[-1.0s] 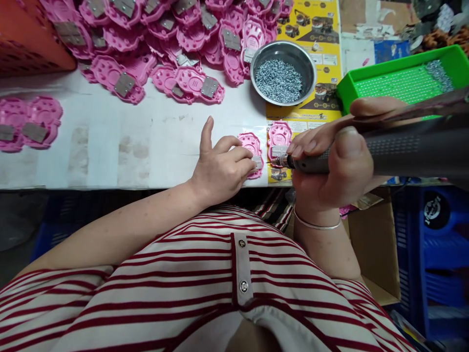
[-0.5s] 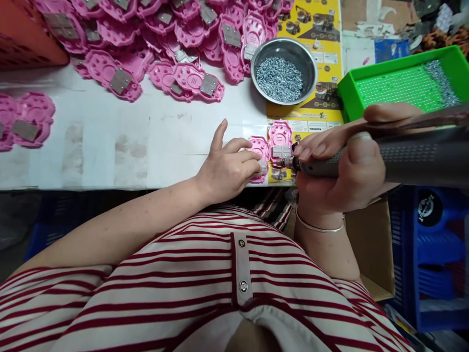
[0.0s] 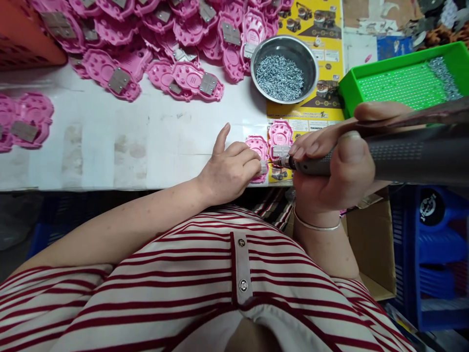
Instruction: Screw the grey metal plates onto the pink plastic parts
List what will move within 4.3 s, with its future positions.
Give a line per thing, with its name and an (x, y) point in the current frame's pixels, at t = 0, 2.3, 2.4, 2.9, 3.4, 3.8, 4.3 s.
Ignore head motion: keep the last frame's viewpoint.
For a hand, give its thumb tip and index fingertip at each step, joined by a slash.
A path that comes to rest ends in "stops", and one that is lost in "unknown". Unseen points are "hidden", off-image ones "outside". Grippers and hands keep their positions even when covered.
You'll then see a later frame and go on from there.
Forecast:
grey electric screwdriver: (396, 156) (385, 133) hidden (380, 164) (374, 167) (370, 172) (368, 157)
left hand: (256, 166)/(253, 171) (258, 164)/(256, 170) (260, 166)/(255, 169) (260, 166)/(256, 170) (261, 166)/(255, 171) (263, 170)/(262, 160) (260, 175)/(269, 154)
right hand: (337, 143)/(348, 107) (295, 130)/(303, 98) (324, 159)/(343, 108) (308, 169)/(327, 128) (311, 166)/(311, 133) (306, 167)/(329, 123) (297, 147)/(316, 113)

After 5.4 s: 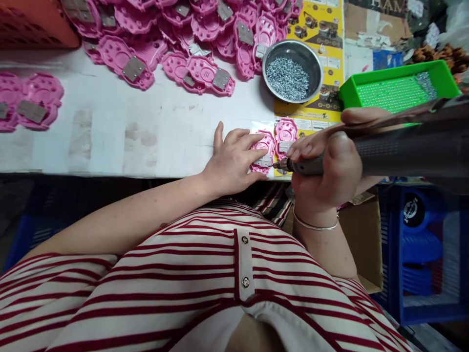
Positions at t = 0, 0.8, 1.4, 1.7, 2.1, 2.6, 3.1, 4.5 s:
grey electric screwdriver: (388, 152) (387, 146) (411, 158) (385, 148) (375, 140) (423, 153) outside (384, 156)
right hand: (325, 143)/(332, 111) (334, 136)/(348, 108) (360, 145)/(373, 112) (328, 138)/(338, 109) (318, 131)/(324, 112) (360, 142)/(379, 113) (448, 125)/(463, 110) (319, 144)/(332, 119)

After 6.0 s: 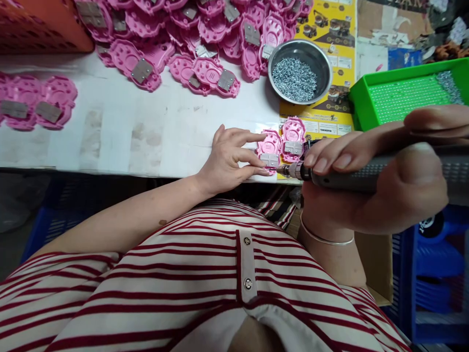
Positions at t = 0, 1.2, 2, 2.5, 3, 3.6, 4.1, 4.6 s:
grey electric screwdriver: (374, 174) hidden (385, 151) (372, 126) (366, 121) (365, 112) (365, 100) (379, 109)

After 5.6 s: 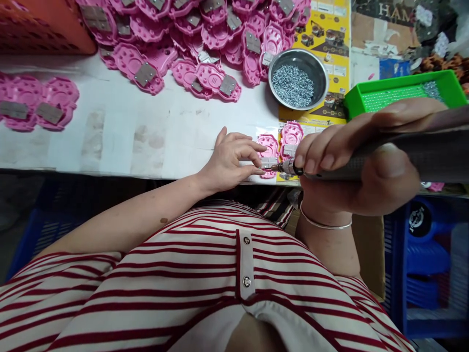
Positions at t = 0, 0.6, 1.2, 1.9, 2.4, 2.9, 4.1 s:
grey electric screwdriver: hidden (395, 155) (374, 134) (368, 128) (362, 118) hidden (401, 167)
left hand: (260, 168)/(259, 168) (264, 170)/(258, 167) (262, 166)/(255, 167) (266, 175)/(264, 177) (264, 172)/(262, 175) (267, 173)/(263, 174) (269, 178)/(263, 161)
right hand: (381, 150)/(361, 152) (342, 160)/(323, 131) (311, 134)/(309, 100) (303, 123)/(311, 102) (287, 135)/(290, 112) unknown

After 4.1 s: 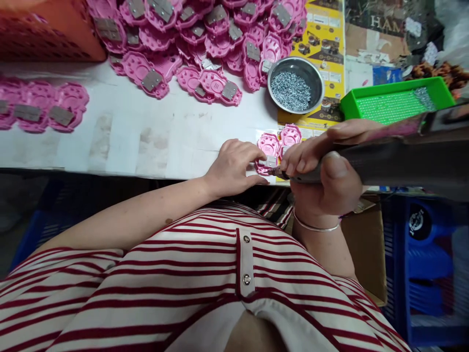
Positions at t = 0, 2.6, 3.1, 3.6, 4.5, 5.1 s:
row of pink plastic parts with metal plates: (38, 105) (38, 105) (38, 105) (61, 85) (81, 90) (100, 93)
left hand: (269, 179)/(263, 163) outside (116, 102)/(87, 69) outside (61, 100)/(55, 74) (83, 103)/(80, 81)

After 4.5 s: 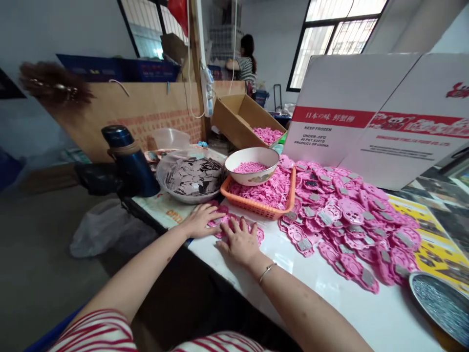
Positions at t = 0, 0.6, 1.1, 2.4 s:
row of pink plastic parts with metal plates: (231, 226) (241, 233) (277, 267) (343, 302)
left hand: (220, 229)/(224, 214) (234, 239)/(235, 223) (274, 276)/(270, 251) unknown
right hand: (216, 240)/(222, 223) (229, 254)/(233, 232) (270, 295)/(269, 265) (348, 343)/(335, 300)

